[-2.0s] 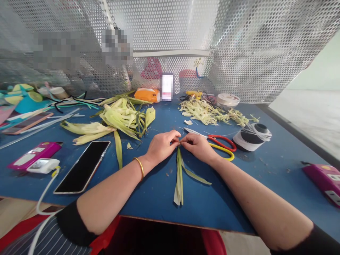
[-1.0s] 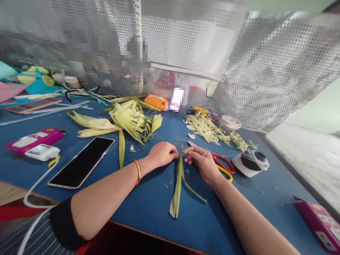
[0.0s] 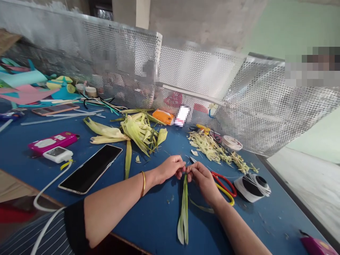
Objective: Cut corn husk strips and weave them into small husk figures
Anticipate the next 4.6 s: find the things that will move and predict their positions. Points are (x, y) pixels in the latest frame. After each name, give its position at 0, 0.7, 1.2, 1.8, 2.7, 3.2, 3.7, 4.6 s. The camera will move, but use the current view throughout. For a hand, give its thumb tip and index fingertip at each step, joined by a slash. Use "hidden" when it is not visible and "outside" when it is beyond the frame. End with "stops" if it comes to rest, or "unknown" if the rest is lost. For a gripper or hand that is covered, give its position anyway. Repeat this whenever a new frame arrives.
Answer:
bunch of green corn husk strips: (185, 202) (187, 199) (189, 202) (189, 197) (182, 182) (179, 176) (178, 176) (174, 176)
left hand: (188, 163)/(184, 168) (188, 162)/(183, 167) (190, 163)/(185, 169) (184, 155)/(182, 159) (199, 169)/(193, 171) (195, 173)/(191, 171) (194, 162)/(190, 167) (194, 167)/(189, 164)
right hand: (190, 166)/(189, 172) (185, 169)/(186, 167) (185, 171)/(186, 168) (190, 168)/(192, 164) (196, 163)/(195, 164) (196, 163)/(196, 169) (202, 161)/(199, 159) (193, 164)/(192, 171)

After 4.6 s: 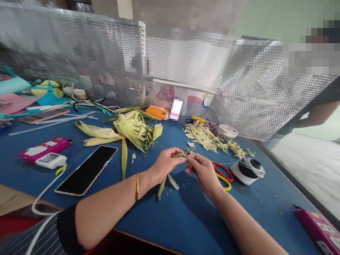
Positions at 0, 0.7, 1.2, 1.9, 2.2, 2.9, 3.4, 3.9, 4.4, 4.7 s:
left hand: (188, 158)/(184, 156) (187, 166)/(187, 161) (188, 158)/(184, 161) (189, 157)/(183, 163) (187, 156)/(185, 164) (187, 157)/(184, 165) (185, 153)/(182, 165) (189, 158)/(183, 165) (189, 157)/(183, 161) (189, 159)/(183, 161)
right hand: (187, 155)/(187, 162) (186, 157)/(185, 155) (188, 155)/(187, 160) (187, 156)/(188, 161) (186, 155)/(185, 161) stops

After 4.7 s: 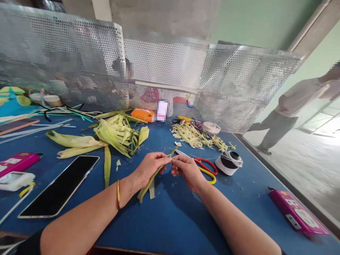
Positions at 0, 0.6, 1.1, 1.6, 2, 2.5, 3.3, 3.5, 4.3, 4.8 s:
bunch of green corn husk strips: (157, 172) (154, 174) (152, 171) (150, 167) (146, 159) (147, 157) (149, 160) (149, 160) (150, 171) (153, 170)
scissors with red and yellow handles: (200, 166) (200, 166) (192, 163) (192, 160) (176, 164) (171, 171) (172, 169) (172, 170) (176, 169) (170, 173)
left hand: (174, 159)/(169, 163) (173, 160)/(171, 161) (170, 157)/(165, 160) (164, 152)/(160, 155) (157, 145)/(154, 151) (153, 145)/(154, 149) (155, 148)/(156, 151) (155, 148)/(156, 150) (169, 152)/(162, 156) (168, 143)/(166, 153)
right hand: (170, 159)/(170, 163) (168, 162)/(168, 166) (190, 165)/(187, 162) (199, 164)/(193, 153) (185, 153)/(172, 157) (182, 151)/(161, 171) (178, 152)/(162, 170) (175, 154)/(161, 170) (176, 167)/(177, 166) (171, 145)/(177, 154)

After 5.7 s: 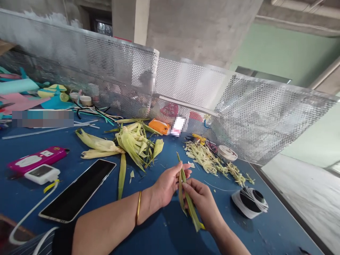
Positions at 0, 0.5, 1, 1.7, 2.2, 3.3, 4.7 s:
bunch of green corn husk strips: (185, 191) (191, 195) (192, 176) (198, 176) (186, 173) (194, 184) (190, 192)
left hand: (182, 161)/(188, 166) (184, 165)/(187, 167) (188, 175)/(188, 178) (199, 186)/(197, 196) (191, 175)/(186, 180) (195, 191)/(193, 196) (197, 183)/(199, 197)
right hand: (182, 181)/(183, 191) (188, 182)/(191, 195) (189, 182)/(190, 180) (197, 178)/(195, 180) (190, 181)/(191, 186) (201, 179)/(200, 181) (198, 177)/(198, 179)

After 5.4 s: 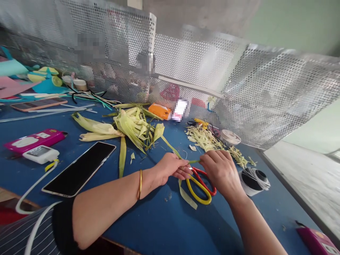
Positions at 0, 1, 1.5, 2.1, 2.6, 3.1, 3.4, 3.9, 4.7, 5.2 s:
bunch of green corn husk strips: (185, 162) (185, 162) (186, 160) (184, 159) (185, 160) (185, 161) (185, 160) (181, 157) (183, 157) (178, 151)
left hand: (189, 161)/(192, 168) (194, 160)/(195, 168) (190, 157)/(192, 165) (189, 159)/(193, 167) (192, 163)/(194, 167) (190, 157)/(193, 164) (193, 159)/(194, 164) (185, 153)/(188, 159) (190, 155)/(189, 158) (184, 148)/(180, 153)
right hand: (201, 159)/(202, 162) (198, 159)/(197, 163) (198, 160)/(194, 163) (198, 161)/(191, 163) (196, 162)/(190, 159) (197, 162)/(189, 161) (196, 162)/(190, 160) (192, 166)/(189, 170) (191, 163)/(192, 169) (190, 164)/(187, 163)

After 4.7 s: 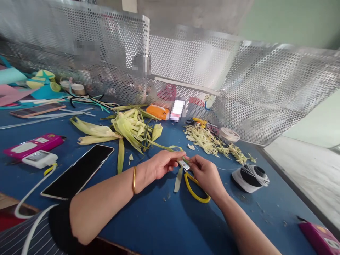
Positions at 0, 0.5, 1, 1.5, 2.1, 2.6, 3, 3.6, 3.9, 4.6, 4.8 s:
bunch of green corn husk strips: (181, 157) (175, 151) (175, 148) (174, 150) (174, 148) (185, 167) (186, 165) (179, 156) (176, 155) (187, 173) (178, 162)
left hand: (187, 154)/(186, 157) (181, 147)/(177, 152) (182, 145)/(181, 151) (178, 144)/(181, 150) (177, 145)/(179, 147) (195, 164)/(194, 169) (193, 161)/(190, 165) (181, 149)/(186, 154) (183, 156)/(186, 159) (186, 165)/(192, 171) (181, 155)/(187, 157)
right hand: (189, 162)/(190, 168) (187, 163)/(185, 163) (190, 162)/(195, 173) (186, 163)/(193, 173) (187, 165)/(191, 174) (190, 157)/(187, 166) (188, 156)/(189, 167) (184, 164)/(184, 175) (194, 156)/(192, 161) (191, 165)/(191, 170) (182, 176)/(183, 182)

